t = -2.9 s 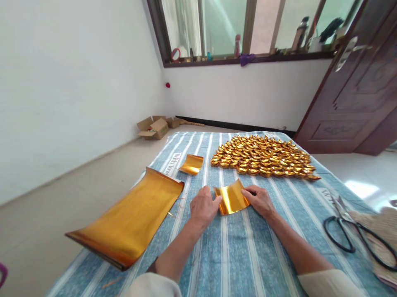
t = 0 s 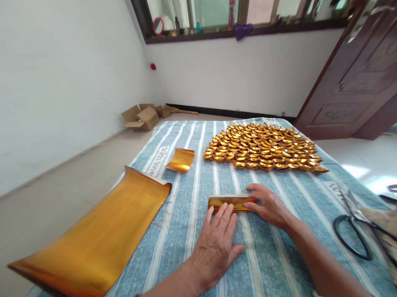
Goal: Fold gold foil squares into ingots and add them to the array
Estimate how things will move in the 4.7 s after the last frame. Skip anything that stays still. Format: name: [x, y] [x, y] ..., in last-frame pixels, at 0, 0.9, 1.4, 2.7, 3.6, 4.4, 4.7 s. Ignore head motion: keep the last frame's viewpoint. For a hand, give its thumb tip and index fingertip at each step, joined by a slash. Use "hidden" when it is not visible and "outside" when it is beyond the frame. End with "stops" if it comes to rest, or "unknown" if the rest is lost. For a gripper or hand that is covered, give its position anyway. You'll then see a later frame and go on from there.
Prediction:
left hand: [245, 246]/[240, 217] [242, 241]/[237, 212] [241, 239]/[236, 211] [240, 236]/[235, 209] [240, 236]/[235, 209] [245, 243]/[236, 213] [244, 242]/[236, 210]
right hand: [246, 204]/[247, 204] [245, 201]/[248, 203] [245, 199]/[247, 201] [245, 197]/[242, 203] [243, 206]/[243, 201] [246, 201]/[244, 201] [236, 205]/[236, 211]

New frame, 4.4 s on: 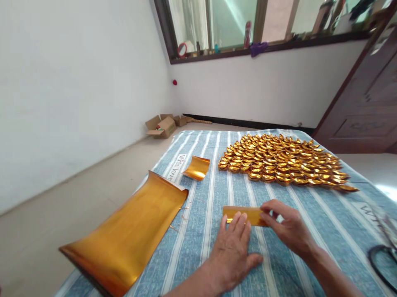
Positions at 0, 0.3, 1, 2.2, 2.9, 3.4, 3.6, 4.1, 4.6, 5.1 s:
gold foil square: [246, 215] [241, 214] [238, 210] [244, 212] [251, 204] [252, 207] [252, 207] stops
left hand: [261, 258]/[251, 225] [261, 257]/[252, 221] [230, 235]/[231, 220] [230, 221]/[234, 221] [246, 224]/[246, 223] [236, 222]/[240, 222] [235, 221]/[237, 223] [235, 219]/[237, 222] [236, 214]/[235, 219] [256, 246]/[253, 229]
right hand: [263, 213]/[260, 213] [252, 217]/[251, 223] [250, 218]/[252, 218] [249, 218]/[252, 224] [247, 221]/[248, 222] [247, 222]/[250, 229] [247, 221]/[247, 226] [249, 218]/[252, 223] stops

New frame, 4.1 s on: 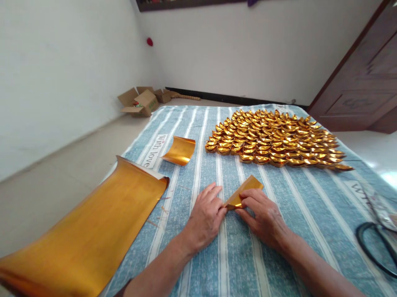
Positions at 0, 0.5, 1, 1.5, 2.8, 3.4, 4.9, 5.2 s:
left hand: [223, 208]/[224, 212] [224, 203]/[223, 208] [245, 238]/[243, 219] [243, 243]/[241, 215] [253, 246]/[244, 215] [255, 247]/[243, 216] [253, 247]/[242, 209] [248, 245]/[240, 209]

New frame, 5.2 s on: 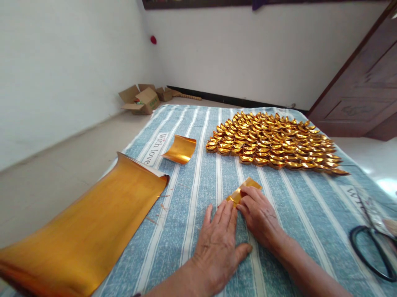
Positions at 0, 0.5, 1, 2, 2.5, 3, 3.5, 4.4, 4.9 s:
gold foil square: [239, 193] [239, 194] [239, 195] [240, 196] [241, 197] [244, 197] [243, 202] [236, 204] [236, 208]
left hand: [244, 244]/[238, 209] [245, 244]/[238, 210] [235, 236]/[229, 209] [230, 235]/[231, 218] [233, 225]/[235, 210] [235, 218]/[233, 206] [228, 201]/[224, 198] [226, 200]/[230, 197] [229, 201]/[240, 195]
right hand: [240, 203]/[240, 210] [239, 203]/[240, 208] [238, 203]/[240, 208] [238, 202]/[241, 209] [249, 196]/[245, 201] [258, 187]/[253, 182] [260, 195]/[256, 186] [249, 207]/[241, 202] [258, 196]/[254, 194]

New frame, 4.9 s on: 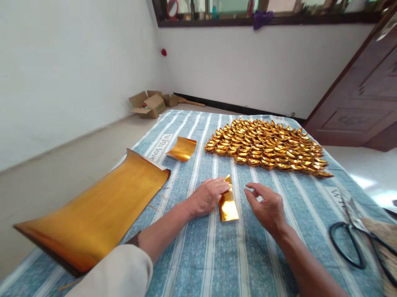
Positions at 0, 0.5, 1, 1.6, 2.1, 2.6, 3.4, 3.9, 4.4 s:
gold foil square: [228, 202] [226, 202] [225, 203] [224, 201] [225, 197] [226, 195] stops
left hand: [222, 195]/[232, 191] [224, 192]/[231, 180] [225, 194]/[233, 185] [217, 218]/[221, 216] [219, 213]/[220, 214] [217, 202]/[216, 207] [236, 238]/[231, 214] stops
right hand: [247, 190]/[244, 189] [236, 195]/[229, 186] [234, 196]/[227, 188] [228, 211]/[226, 201] [227, 205]/[229, 205] [228, 200]/[230, 204] stops

